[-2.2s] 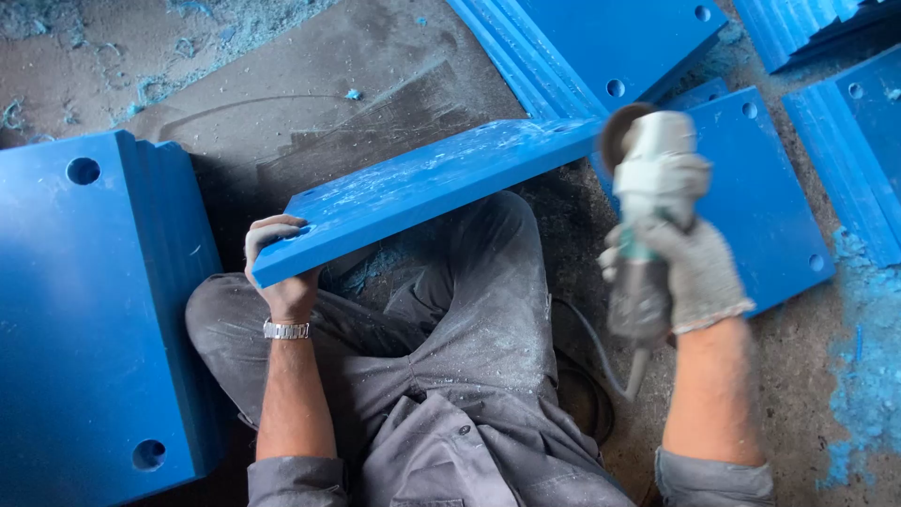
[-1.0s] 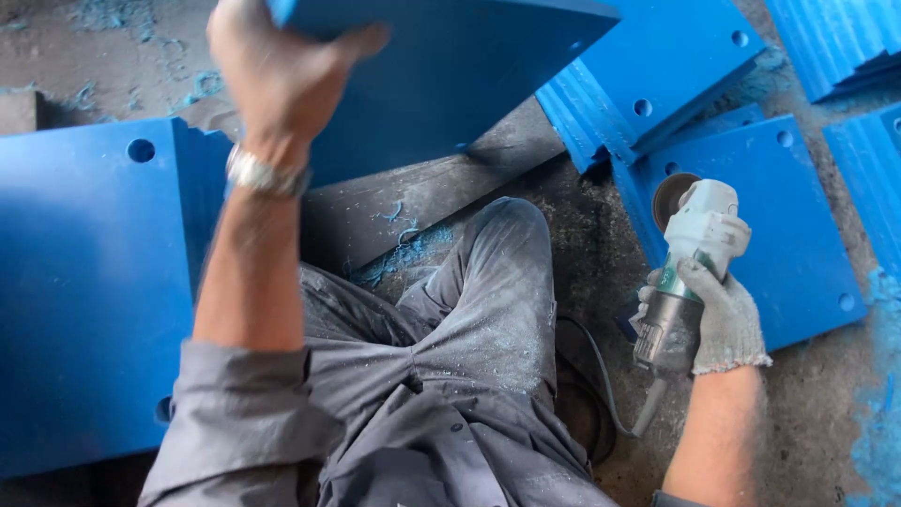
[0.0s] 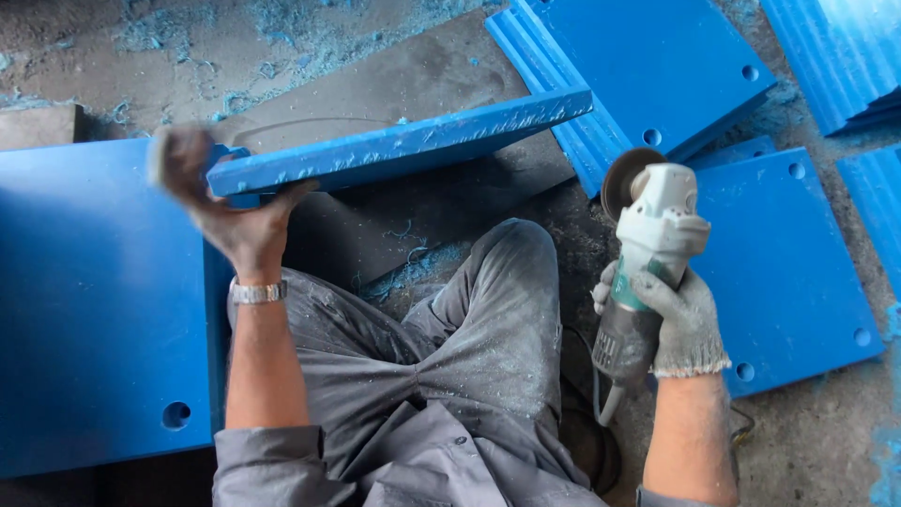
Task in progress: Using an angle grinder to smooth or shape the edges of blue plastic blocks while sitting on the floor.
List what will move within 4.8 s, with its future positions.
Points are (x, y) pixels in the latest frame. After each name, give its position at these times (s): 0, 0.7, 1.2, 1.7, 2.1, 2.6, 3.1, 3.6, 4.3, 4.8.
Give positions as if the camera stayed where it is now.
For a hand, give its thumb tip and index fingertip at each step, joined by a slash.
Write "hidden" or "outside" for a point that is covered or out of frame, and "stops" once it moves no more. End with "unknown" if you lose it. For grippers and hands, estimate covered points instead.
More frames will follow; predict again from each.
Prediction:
blue plastic plate with corner holes: (401, 148) (408, 198) (401, 199) (405, 198) (403, 193) (401, 196) (392, 192) (398, 186) (379, 184) (377, 182)
angle grinder: (648, 261) (642, 235) (607, 244) (540, 254) (572, 246) (592, 245) (558, 244) (502, 264) (475, 265) (372, 306)
left hand: (317, 188)/(186, 125) (330, 238)/(280, 212) (329, 239)/(281, 214) (336, 241)/(290, 219) (338, 245)/(294, 223) (337, 244)/(292, 225) (337, 247)/(293, 228) (345, 248)/(298, 226) (337, 245)/(291, 225) (327, 236)/(288, 225)
right hand: (634, 280)/(629, 239) (615, 260)/(633, 222) (572, 275)/(611, 233) (516, 297)/(543, 264) (538, 278)/(570, 242) (554, 269)/(574, 245) (529, 267)/(542, 241) (469, 294)/(492, 257) (443, 303)/(469, 269) (352, 367)/(382, 308)

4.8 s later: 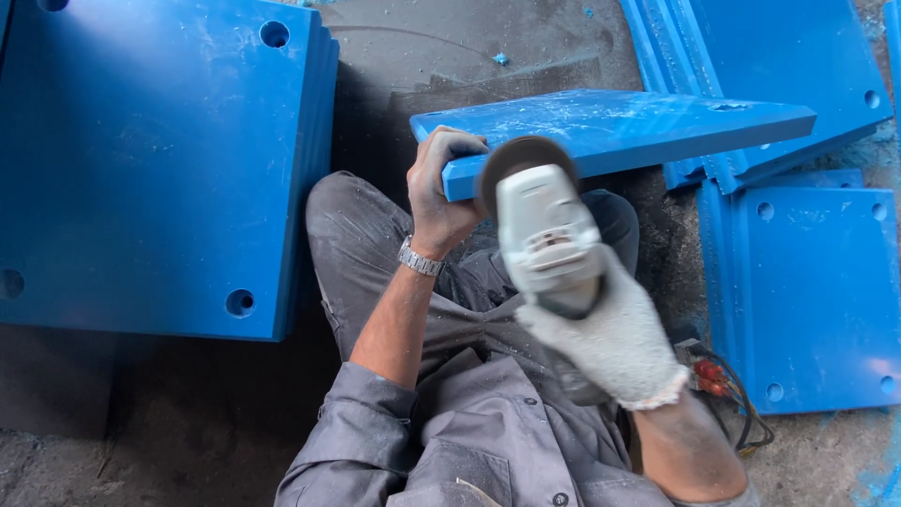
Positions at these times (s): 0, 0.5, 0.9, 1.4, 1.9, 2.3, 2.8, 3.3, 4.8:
blue plastic plate with corner holes: (598, 130) (603, 131) (604, 139) (600, 151) (597, 146) (596, 154) (609, 156) (522, 52) (595, 164)
angle grinder: (552, 261) (520, 265) (792, 249) (691, 294) (529, 320) (682, 304) (852, 291) (799, 327) (839, 275)
left hand: (508, 173)/(479, 150) (507, 182)/(481, 152) (519, 185)/(493, 154) (496, 193)/(480, 169) (513, 221)/(488, 190) (521, 219)/(496, 194) (503, 202)/(493, 176) outside (479, 185)/(446, 143)
right hand: (522, 317)/(554, 265) (498, 323)/(531, 254) (777, 257)/(762, 231) (665, 335)/(655, 284) (518, 372)/(526, 302) (661, 323)/(663, 293) (857, 286)/(830, 267) (802, 329)/(781, 309) (818, 282)/(825, 257)

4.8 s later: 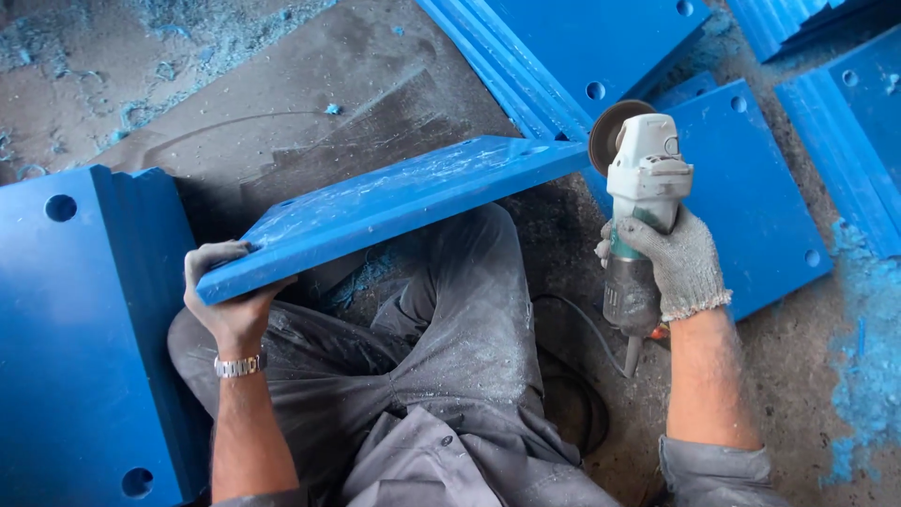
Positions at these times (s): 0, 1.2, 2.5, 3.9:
blue plastic plate with corner holes: (401, 201) (394, 207) (368, 201) (342, 209)
angle grinder: (641, 211) (623, 229) (460, 272) (379, 305)
right hand: (623, 227)/(628, 197) (595, 247)/(602, 222) (434, 305)/(450, 262) (361, 355)/(376, 292)

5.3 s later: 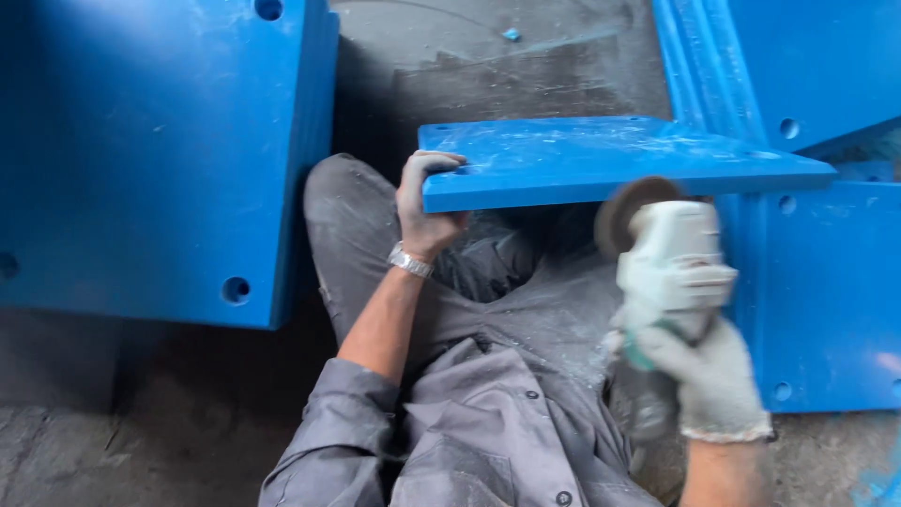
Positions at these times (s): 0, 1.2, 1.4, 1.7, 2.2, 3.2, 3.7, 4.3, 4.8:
blue plastic plate with corner holes: (598, 158) (611, 168) (609, 174) (626, 133) (631, 113) (646, 55) (635, 81) outside outside
angle grinder: (664, 303) (789, 301) (862, 304) (846, 316) (774, 324) (748, 314) (731, 297) (726, 301) (746, 317)
left hand: (465, 193)/(451, 165) (479, 202)/(462, 179) (476, 197)/(460, 179) (494, 139)/(472, 112) unknown
right hand: (640, 337)/(639, 291) (788, 301)/(770, 277) (877, 294)/(842, 279) (867, 311)/(838, 293) (788, 321)/(771, 302) (755, 313)/(742, 290) (741, 300)/(723, 282) (741, 298)/(722, 282) (765, 325)/(735, 287)

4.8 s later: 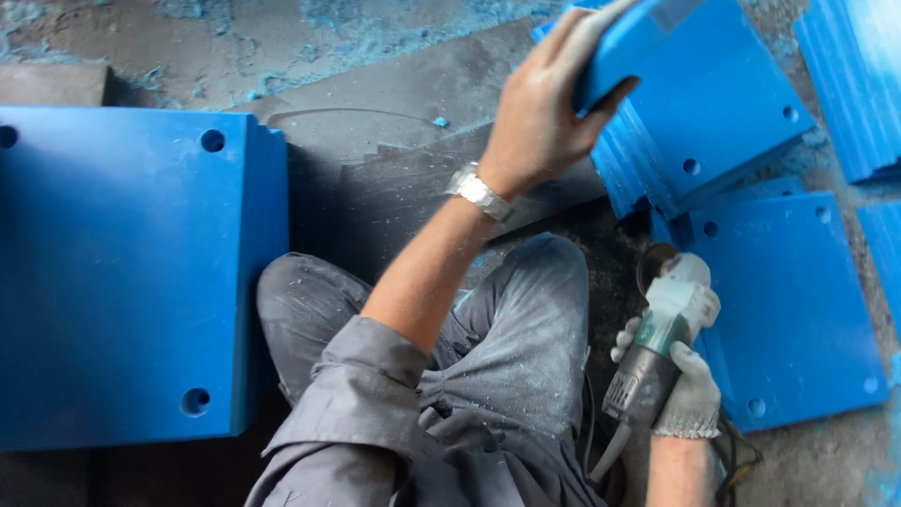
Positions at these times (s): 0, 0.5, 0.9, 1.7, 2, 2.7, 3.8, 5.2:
blue plastic plate with corner holes: (626, 56) (545, 130) (517, 124) (516, 85) (530, 90) (466, 233) (451, 261) (127, 280)
angle grinder: (662, 335) (671, 312) (649, 287) (620, 294) (634, 281) stops
left hand: (629, 84)/(621, 0) (634, 78)/(619, 49) (547, 92)/(549, 22) (551, 95)/(543, 28) (539, 126)/(526, 76) (383, 296)/(370, 274) (372, 427)/(351, 381) (79, 430)/(58, 457)
right hand: (673, 341)/(647, 308) (640, 328)/(685, 295) (647, 312)/(661, 275) (607, 308)/(630, 277) (617, 250)/(626, 242) (615, 248)/(611, 241) (593, 338)/(568, 331) (236, 314)/(236, 245)

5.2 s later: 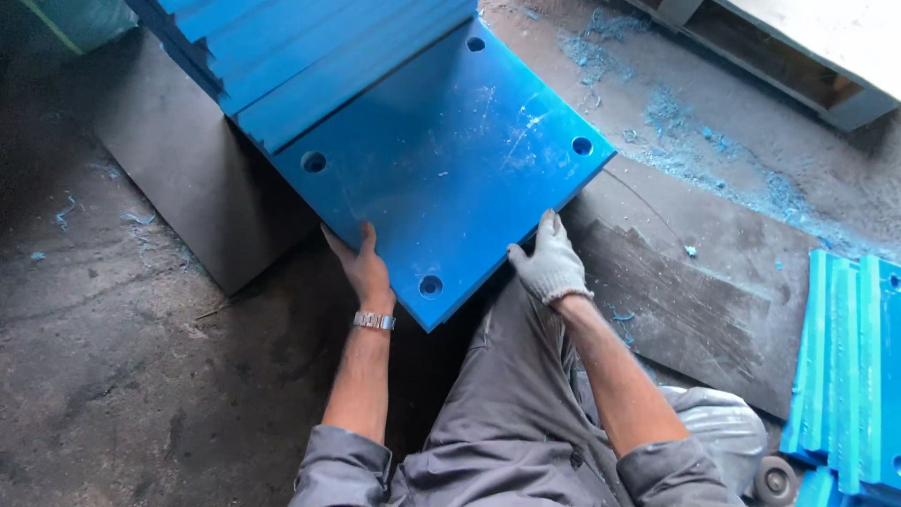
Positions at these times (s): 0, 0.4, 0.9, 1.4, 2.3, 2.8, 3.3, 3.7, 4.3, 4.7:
blue plastic plate with corner holes: (443, 162) (458, 144) stops
blue plastic plate with corner holes: (891, 366) (891, 366) (891, 366) (891, 366) outside (824, 435) (696, 329) (728, 329) (738, 298) (742, 295)
left hand: (370, 227)/(322, 226) (363, 231)/(316, 227) (754, 391)/(763, 375) outside/(871, 500) (773, 388)/(758, 383) (807, 317)/(771, 290) (636, 290)/(612, 266) (703, 297)/(667, 248) (730, 261)/(727, 219) (742, 262)/(727, 222)
right hand: (509, 251)/(553, 211) (537, 263)/(565, 225) outside outside outside outside (847, 482)/(851, 453) outside outside outside

